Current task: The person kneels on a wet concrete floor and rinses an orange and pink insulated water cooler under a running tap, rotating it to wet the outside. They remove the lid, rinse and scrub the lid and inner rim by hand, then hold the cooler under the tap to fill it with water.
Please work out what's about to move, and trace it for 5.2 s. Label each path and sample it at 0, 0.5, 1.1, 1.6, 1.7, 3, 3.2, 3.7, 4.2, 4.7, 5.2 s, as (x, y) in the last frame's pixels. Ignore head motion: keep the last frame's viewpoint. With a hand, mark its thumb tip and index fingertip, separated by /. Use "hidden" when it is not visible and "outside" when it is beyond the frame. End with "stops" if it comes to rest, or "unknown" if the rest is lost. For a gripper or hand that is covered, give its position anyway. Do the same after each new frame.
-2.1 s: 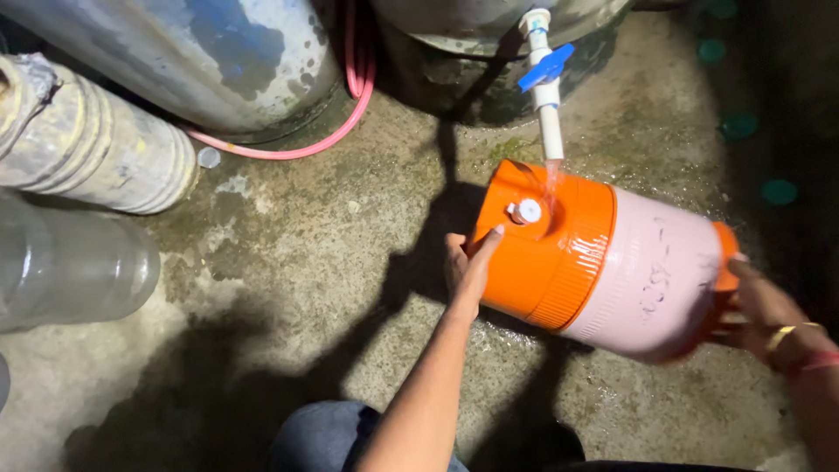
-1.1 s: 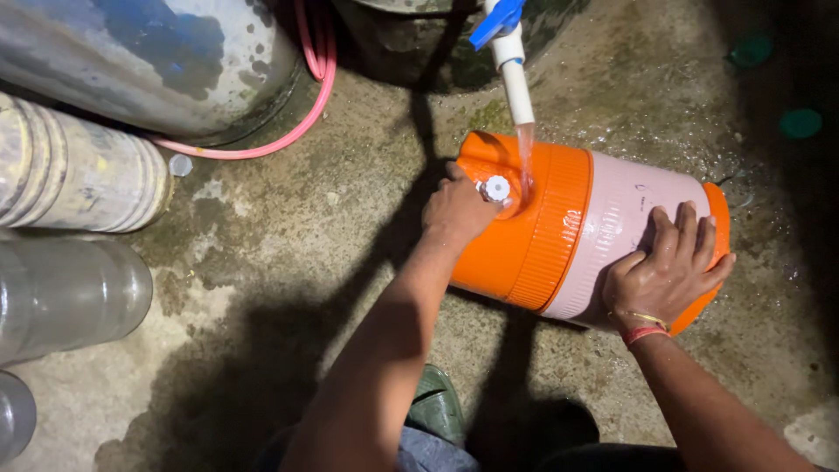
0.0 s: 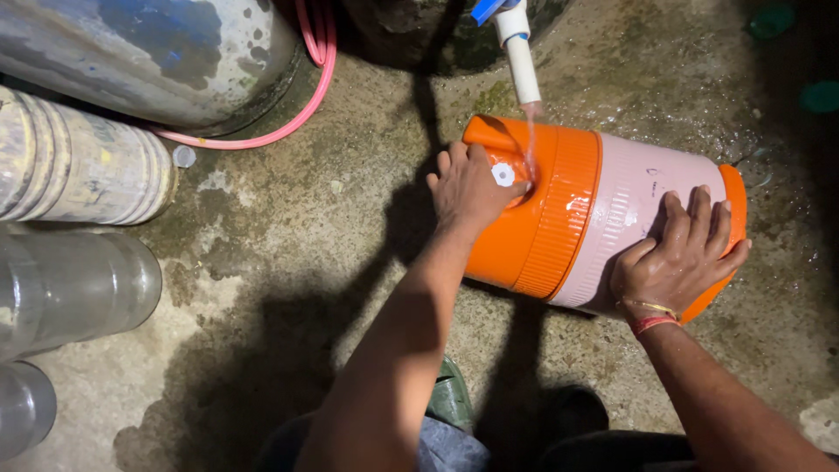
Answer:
left hand: (523, 193)/(480, 153) (475, 165)/(458, 140) (472, 148)/(470, 149) (493, 130)/(478, 119) (484, 132)/(477, 127) (576, 190)/(555, 150) (559, 192)/(544, 153) (429, 185)/(412, 195) (473, 163)/(461, 167) (490, 162)/(464, 163) (517, 182)/(488, 158)
right hand: (658, 241)/(667, 203) (656, 244)/(667, 211) (669, 246)/(675, 210) (666, 252)/(674, 218) (668, 249)/(678, 216) (670, 228)/(674, 192) (665, 222)/(671, 190) (654, 237)/(666, 199) (668, 234)/(676, 202) (664, 241)/(670, 203) (661, 240)/(667, 202)

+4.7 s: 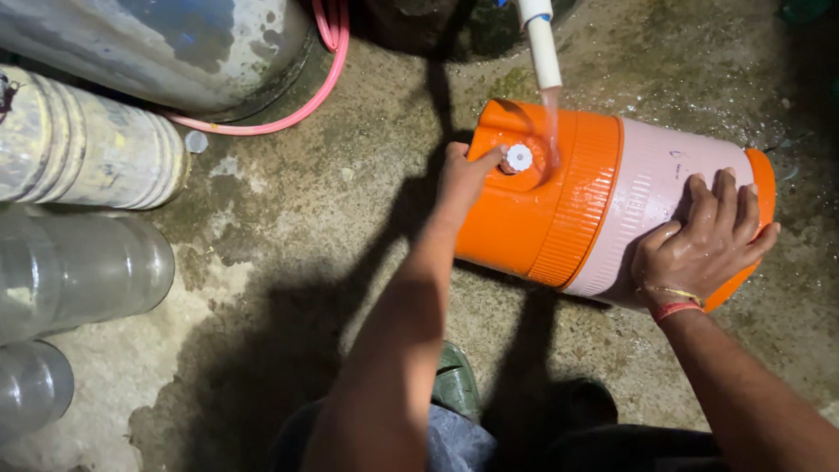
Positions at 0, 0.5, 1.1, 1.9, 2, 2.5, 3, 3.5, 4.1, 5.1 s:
left hand: (504, 151)/(476, 152) (531, 171)/(502, 147) (508, 147)/(496, 155) (500, 160)/(497, 149) (495, 156)/(489, 153) (505, 171)/(505, 152) (538, 178)/(530, 159) (527, 166)/(503, 158) (537, 179)/(536, 178) (495, 150)/(465, 157)

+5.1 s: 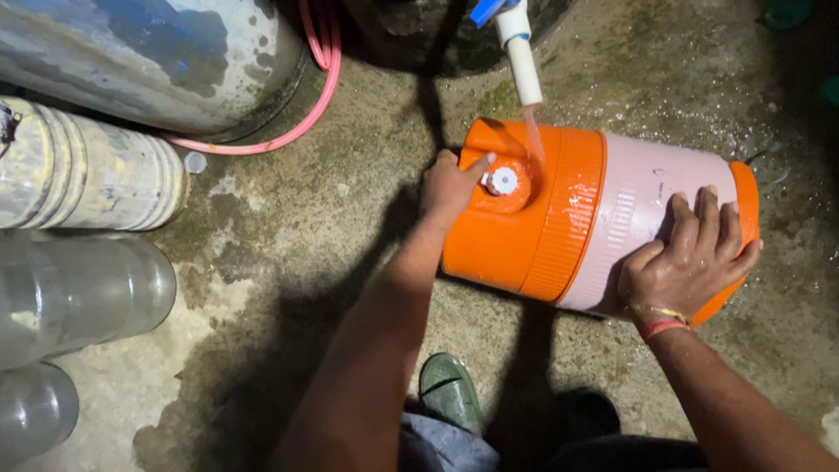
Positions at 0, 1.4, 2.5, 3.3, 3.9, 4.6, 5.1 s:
orange and pink water cooler: (594, 220) (596, 237) (596, 218) (594, 215) (592, 217) (543, 210) (556, 204)
left hand: (488, 160)/(459, 168) (583, 188)/(549, 155) (570, 164)/(561, 138) (514, 204)/(487, 132) (498, 186)/(488, 142) (503, 296)/(494, 238) (471, 237)/(434, 189)
right hand: (664, 248)/(674, 210) (657, 279)/(672, 246) (669, 239)/(680, 196) (670, 234)/(671, 195) (666, 233)/(670, 195) (621, 208)/(639, 166) (679, 184)/(705, 210)

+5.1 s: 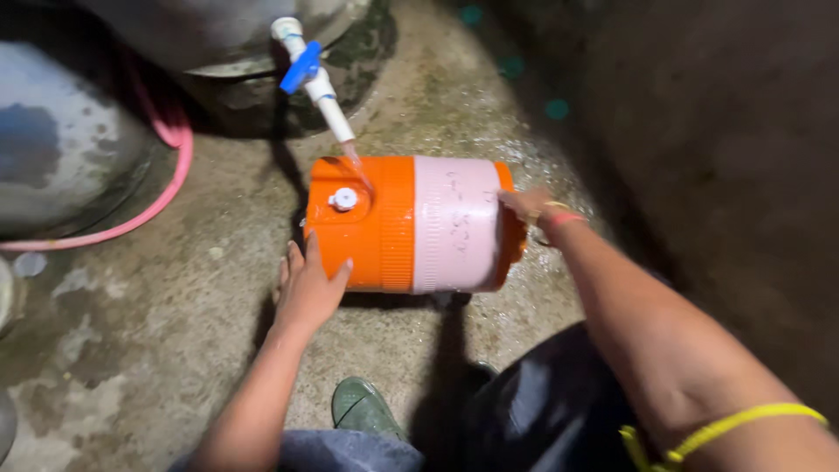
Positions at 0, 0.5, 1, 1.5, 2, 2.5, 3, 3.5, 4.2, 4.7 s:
orange and pink water cooler: (412, 224) (425, 210) (441, 211) (484, 211) (428, 244) (411, 251) (415, 250) (403, 253) (402, 254) (391, 265)
left hand: (349, 267)/(307, 234) (369, 239)/(317, 225) (377, 220)/(324, 204) (469, 227)/(405, 193) (464, 301)/(458, 222) (406, 231)/(364, 198) (432, 239)/(375, 188) (412, 236)/(322, 184) (398, 238)/(347, 187) (378, 176)/(360, 168)
right hand: (490, 191)/(516, 207) (515, 148)/(511, 182) (505, 161)/(531, 169) (572, 189)/(591, 205) (506, 142)/(495, 162) (439, 164)/(450, 155) (409, 178)/(419, 176) (377, 190)/(378, 203) (442, 214)/(445, 169) (417, 228)/(405, 179)

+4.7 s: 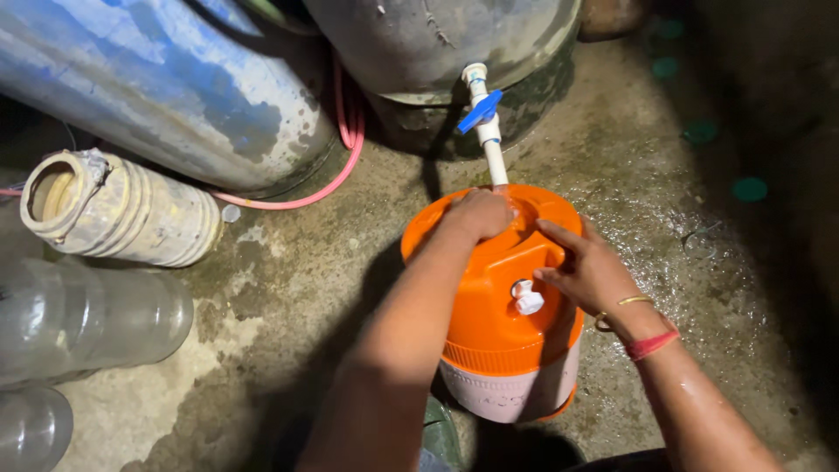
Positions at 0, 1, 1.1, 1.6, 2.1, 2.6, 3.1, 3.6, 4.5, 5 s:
orange and pink water cooler: (501, 304) (506, 304) (503, 305) (489, 309) (489, 305) (501, 297) (501, 299) (509, 300) (519, 308) (517, 304)
left hand: (513, 213)/(497, 200) (496, 209)/(494, 198) (491, 210)/(498, 194) (478, 219)/(485, 186) (527, 232)/(501, 206) (490, 226)/(478, 201) (478, 247)/(468, 231) (512, 259)/(459, 202) (544, 282)/(494, 212) (531, 264)/(482, 201)
right hand: (540, 278)/(541, 224) (549, 277)/(549, 221) (546, 277)/(543, 224) (523, 282)/(519, 224) (518, 277)/(531, 223) (539, 264)/(561, 214) (533, 269)/(555, 222) (553, 266)/(585, 241) (525, 184)/(514, 194) (530, 261)/(531, 217)

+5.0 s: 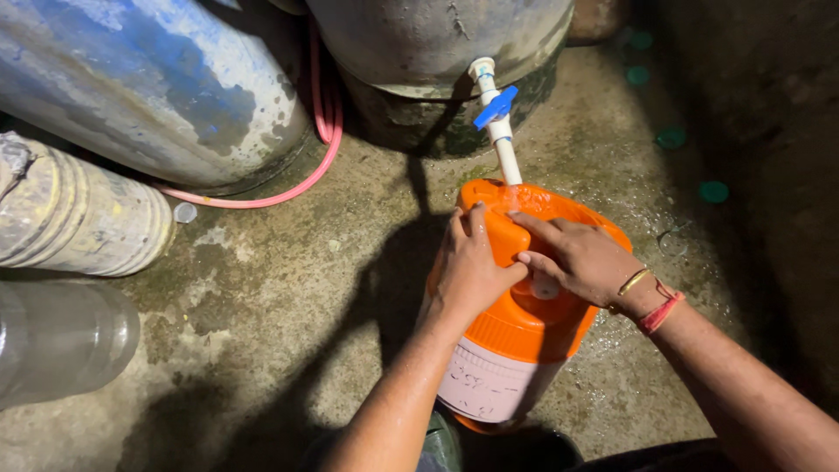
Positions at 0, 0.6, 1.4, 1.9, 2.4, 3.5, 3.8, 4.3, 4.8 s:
orange and pink water cooler: (514, 304) (494, 296) (489, 304) (495, 287) (501, 283) (500, 286) (492, 284) (462, 289) (446, 279)
left hand: (526, 263)/(477, 201) (486, 244)/(432, 193) (485, 267)/(455, 234) (498, 284)/(472, 246) (444, 264)/(380, 244) (393, 258)/(411, 261) (384, 258)/(407, 267) (350, 242)/(367, 250) (409, 279)/(354, 260)
right hand: (528, 261)/(525, 217) (534, 273)/(545, 217) (534, 304)/(553, 259) (571, 246)/(574, 242) (587, 237)/(590, 246) (594, 237)/(611, 240) (588, 233)/(607, 231) (551, 240)/(550, 248) (544, 252)/(509, 258)

